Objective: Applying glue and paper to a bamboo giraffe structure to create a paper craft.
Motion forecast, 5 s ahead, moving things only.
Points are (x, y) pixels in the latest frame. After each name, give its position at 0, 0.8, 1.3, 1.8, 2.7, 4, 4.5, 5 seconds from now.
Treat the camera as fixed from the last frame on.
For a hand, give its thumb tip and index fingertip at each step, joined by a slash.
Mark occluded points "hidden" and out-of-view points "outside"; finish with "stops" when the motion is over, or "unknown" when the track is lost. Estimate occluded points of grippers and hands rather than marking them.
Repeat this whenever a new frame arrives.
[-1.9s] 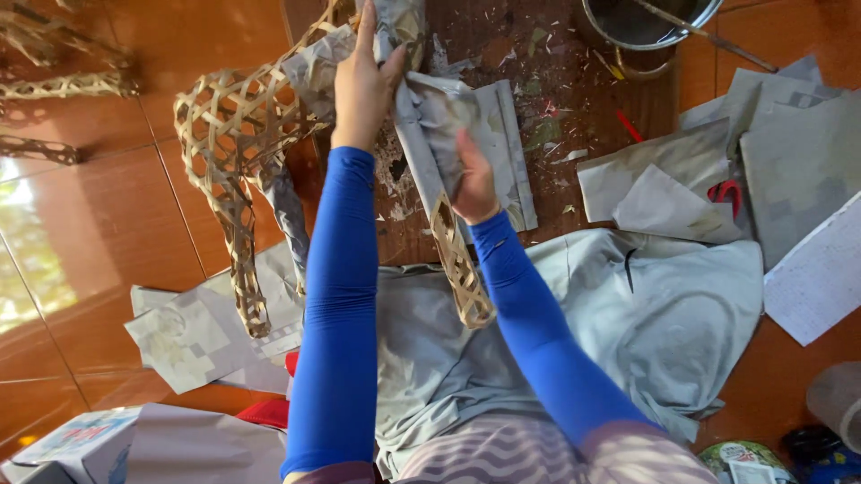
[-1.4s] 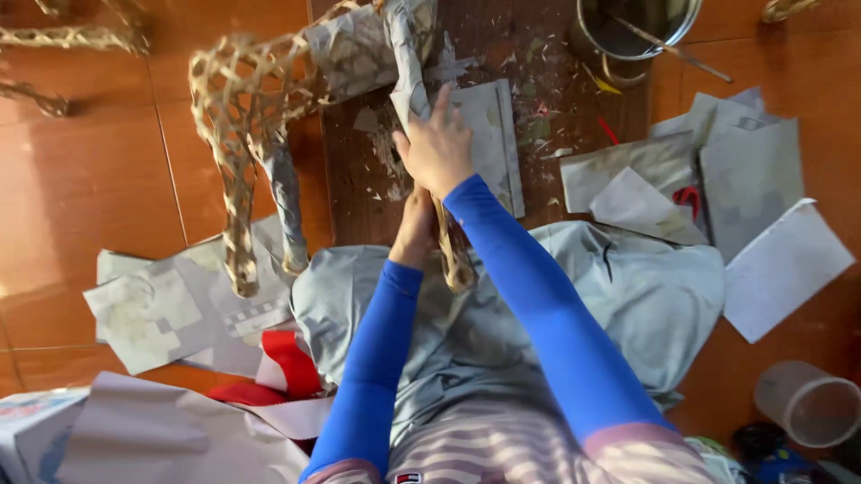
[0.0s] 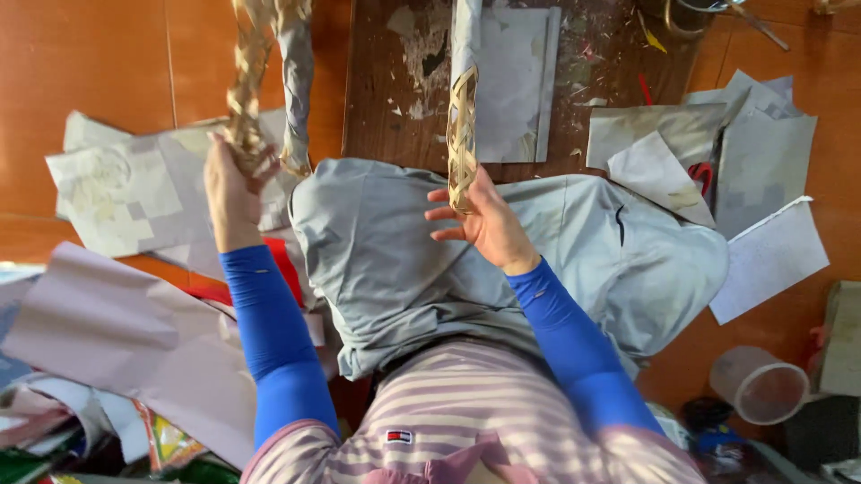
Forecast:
woven bamboo giraffe frame: (262, 40) outside outside outside (345, 13) (306, 117) stops
thin glue brush: (756, 24) (756, 24) (756, 24) (739, 45) (711, 79) (658, 62) (474, 210) (416, 178)
grey paper leg wrap: (465, 38) (481, 7) (490, 5) (500, 4) hidden (562, 36) stops
left hand: (213, 133)/(237, 128) (255, 127)/(273, 116) (254, 114)/(275, 101) (256, 115)/(284, 108) (315, 141)/(338, 131) (427, 205)/(420, 202) (416, 203)/(420, 190) (416, 203)/(424, 195)

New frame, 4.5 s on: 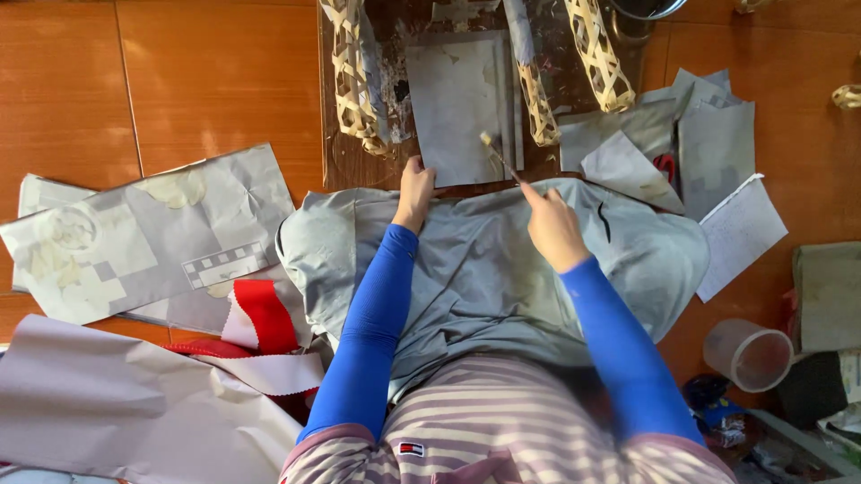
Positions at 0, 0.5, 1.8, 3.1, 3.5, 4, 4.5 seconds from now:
woven bamboo giraffe frame: (352, 60) (352, 60) (352, 60) (352, 60) (352, 60) outside (365, 44)
thin glue brush: (503, 161) (442, 135) (496, 101) outside (666, 20) stops
grey paper sheet: (456, 112) (456, 112) (456, 112) (456, 112) (466, 105) (528, 56) (545, 116)
left hand: (433, 171)/(434, 158) (432, 170)/(439, 162) (427, 171)/(433, 165) (456, 156)/(442, 160) (460, 155)/(463, 167) (342, 116)/(382, 107) (383, 139)/(404, 142)
right hand: (540, 203)/(528, 173) (471, 189)/(459, 160) (500, 133)/(496, 112) (685, 9)/outside (488, 175)/(482, 143) (577, 135)/(567, 119) (557, 185)/(539, 180)

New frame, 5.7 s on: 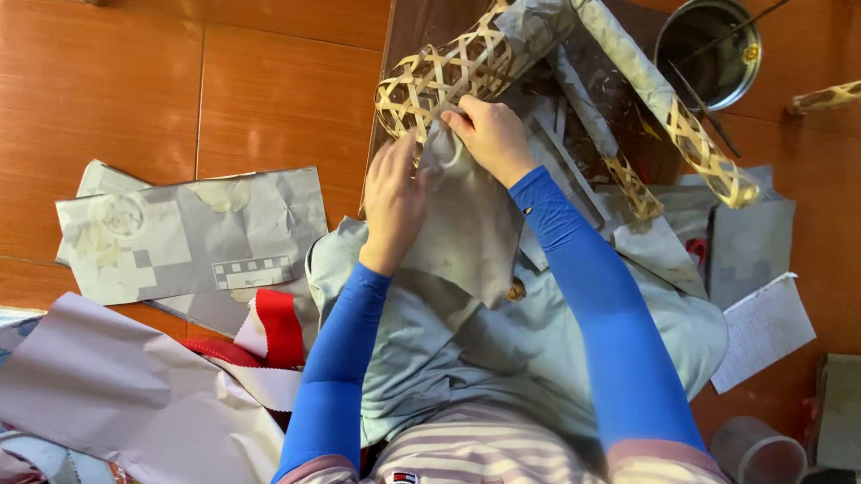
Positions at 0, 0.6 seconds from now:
left hand: (431, 172)/(415, 138) (442, 139)/(442, 98)
right hand: (443, 113)/(468, 121) (450, 170)/(465, 134)

